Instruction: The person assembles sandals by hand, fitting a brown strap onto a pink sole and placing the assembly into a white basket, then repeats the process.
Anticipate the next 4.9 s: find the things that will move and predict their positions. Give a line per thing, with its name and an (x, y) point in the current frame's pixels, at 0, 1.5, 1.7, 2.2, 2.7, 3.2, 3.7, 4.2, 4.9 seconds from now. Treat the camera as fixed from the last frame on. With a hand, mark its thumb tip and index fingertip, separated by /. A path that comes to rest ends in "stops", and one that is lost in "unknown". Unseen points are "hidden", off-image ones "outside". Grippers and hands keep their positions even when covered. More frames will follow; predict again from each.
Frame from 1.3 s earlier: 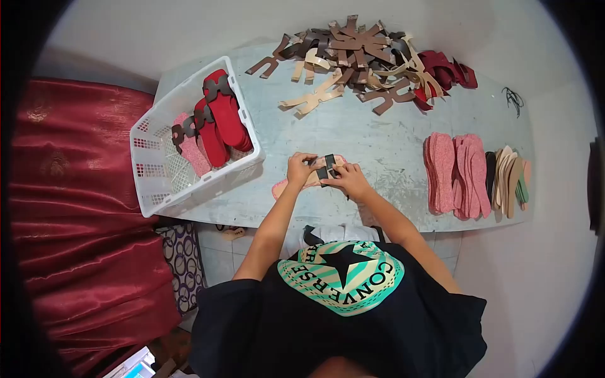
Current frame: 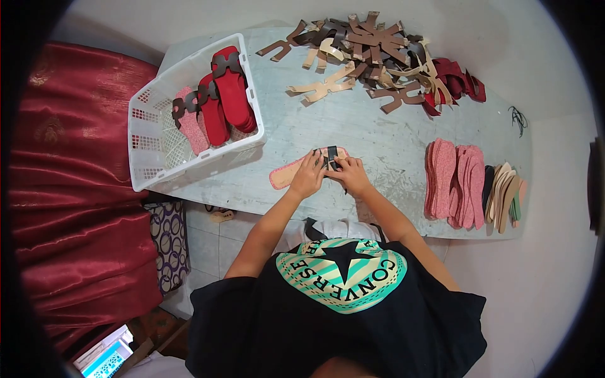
pink sandal with dark strap: (308, 167) (309, 167) (305, 171) (291, 175) (266, 178) (246, 186) (219, 188) (206, 185) (160, 138)
left hand: (323, 170)/(321, 157) (324, 171)/(322, 153) (316, 171)/(321, 157) (301, 173)/(305, 166) (277, 175)/(274, 170) (258, 179)/(258, 173) (229, 179)/(219, 159) (214, 173)/(202, 168) (160, 119)/(153, 115)
right hand: (338, 173)/(325, 172) (343, 169)/(336, 163) (340, 172)/(334, 165) (320, 174)/(310, 165) (284, 171)/(279, 157) (257, 180)/(251, 164) (235, 173)/(227, 161) (220, 169)/(210, 158) (161, 114)/(161, 92)

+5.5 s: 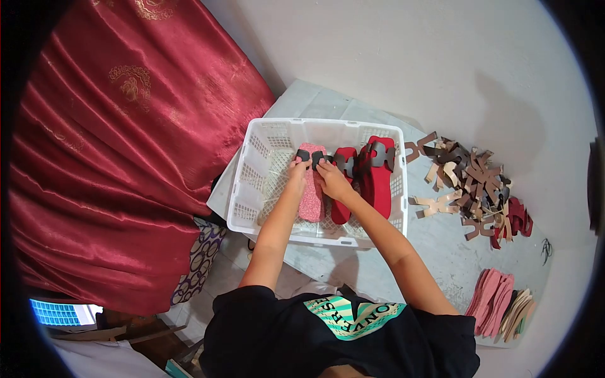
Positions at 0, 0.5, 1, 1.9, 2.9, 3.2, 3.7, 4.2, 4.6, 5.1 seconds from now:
left hand: (312, 160)/(304, 154) (313, 163)/(305, 161) (313, 164)/(306, 162) (313, 168)/(298, 168) (304, 178)/(289, 164) (308, 173)/(296, 160) (403, 206)/(405, 193) (468, 288)/(478, 281) (470, 312)/(480, 305) (466, 315)/(474, 306)
right hand: (317, 181)/(316, 165) (313, 203)/(319, 171) (317, 203)/(319, 173) (316, 204)/(318, 173) (312, 200)/(317, 169) (321, 199)/(327, 167) (411, 229)/(436, 209) (464, 295)/(484, 292) (467, 315)/(480, 315) (471, 313)/(486, 312)

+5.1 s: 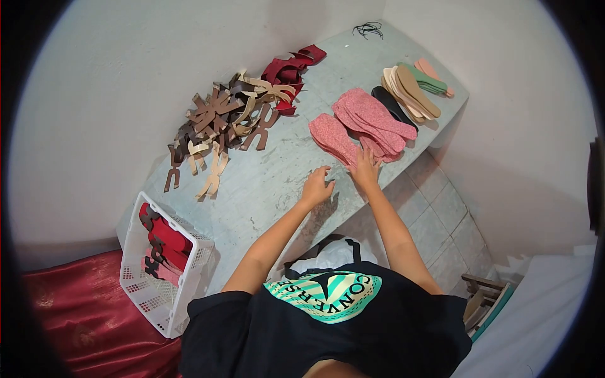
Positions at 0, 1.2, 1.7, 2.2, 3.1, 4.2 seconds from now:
pink speckled sole: (337, 141) (343, 143) (345, 145) (344, 146) (337, 141) (172, 209)
left hand: (333, 183)/(329, 168) (316, 143)/(340, 111) (318, 145)/(339, 112) (316, 145)/(341, 117) (314, 133)/(294, 111) (167, 215)/(164, 210)
right hand: (348, 167)/(360, 146) (353, 167)/(362, 144) (353, 167)/(363, 144) (351, 169)/(363, 147) (341, 167)/(356, 153) (231, 207)/(227, 198)

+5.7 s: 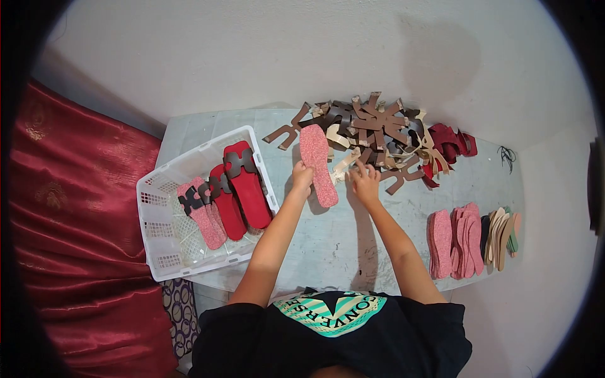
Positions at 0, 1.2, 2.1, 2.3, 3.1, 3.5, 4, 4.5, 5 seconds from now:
pink speckled sole: (319, 165) (322, 175) (345, 256) (339, 259) (341, 278) (341, 280) (343, 279) (341, 281) (340, 286)
dark brown H-shaped strap: hidden (403, 144) (365, 240) (356, 244) (351, 250) (350, 253) (351, 255) (351, 258) (352, 262)
left hand: (314, 165)/(312, 158) (318, 168)/(317, 160) (344, 253)/(352, 238) (336, 259)/(344, 242) (337, 278)/(343, 257) (338, 278)/(344, 262) (338, 276)/(342, 265) (325, 255)/(348, 252) (332, 265)/(346, 259)
right hand: (355, 184)/(349, 173) (410, 154)/(412, 125) (402, 227)/(415, 206) (392, 251)/(403, 233) (388, 256)/(388, 244) (387, 258)/(391, 245) (391, 257)/(391, 245) (390, 256)/(392, 242) (391, 261)/(392, 250)

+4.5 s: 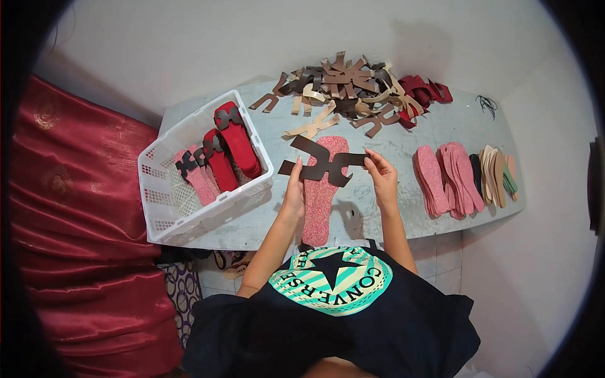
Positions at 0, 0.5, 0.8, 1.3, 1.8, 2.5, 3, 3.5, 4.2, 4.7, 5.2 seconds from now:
pink speckled sole: (321, 190) (322, 197) (324, 198) (324, 197) (326, 196) (313, 202) (315, 203) stops
dark brown H-shaped strap: (327, 165) (329, 169) (329, 171) (330, 173) (331, 172) (327, 200) stops
left hand: (300, 159)/(324, 161) (308, 168)/(323, 170) (312, 171)/(323, 168) (323, 179)/(328, 173) (327, 179)/(329, 174) (326, 204)/(330, 192) (329, 218)/(331, 197) (332, 230)/(332, 196) (333, 213)/(334, 199) stops
right hand: (366, 160)/(366, 149) (367, 165)/(367, 156) (368, 166)/(367, 157) (368, 165)/(367, 156) (369, 165)/(368, 156) (365, 191)/(365, 184) (359, 219)/(353, 209) (354, 218)/(350, 213) stops

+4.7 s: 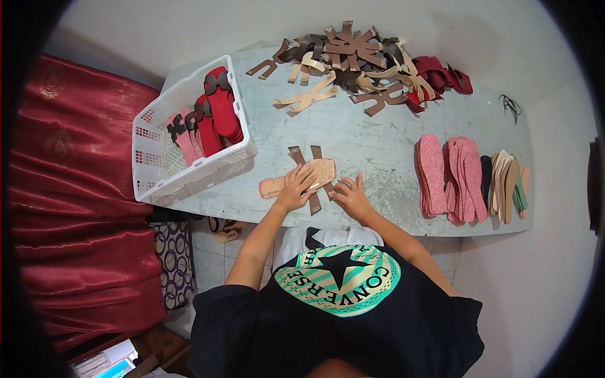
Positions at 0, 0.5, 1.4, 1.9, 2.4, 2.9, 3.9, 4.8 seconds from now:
left hand: (314, 192)/(316, 176) (315, 192)/(317, 177) (315, 186)/(316, 178) (314, 184)/(316, 178) (314, 186)/(315, 179) (316, 186)/(314, 180) (316, 185)/(313, 178) (331, 182)/(315, 160)
right hand: (335, 200)/(331, 195) (336, 200)/(331, 195) (333, 194)/(330, 189) (334, 194)/(329, 190) (329, 191)/(327, 186) (321, 175)/(323, 171) (318, 173)/(344, 143) (320, 174)/(353, 141)

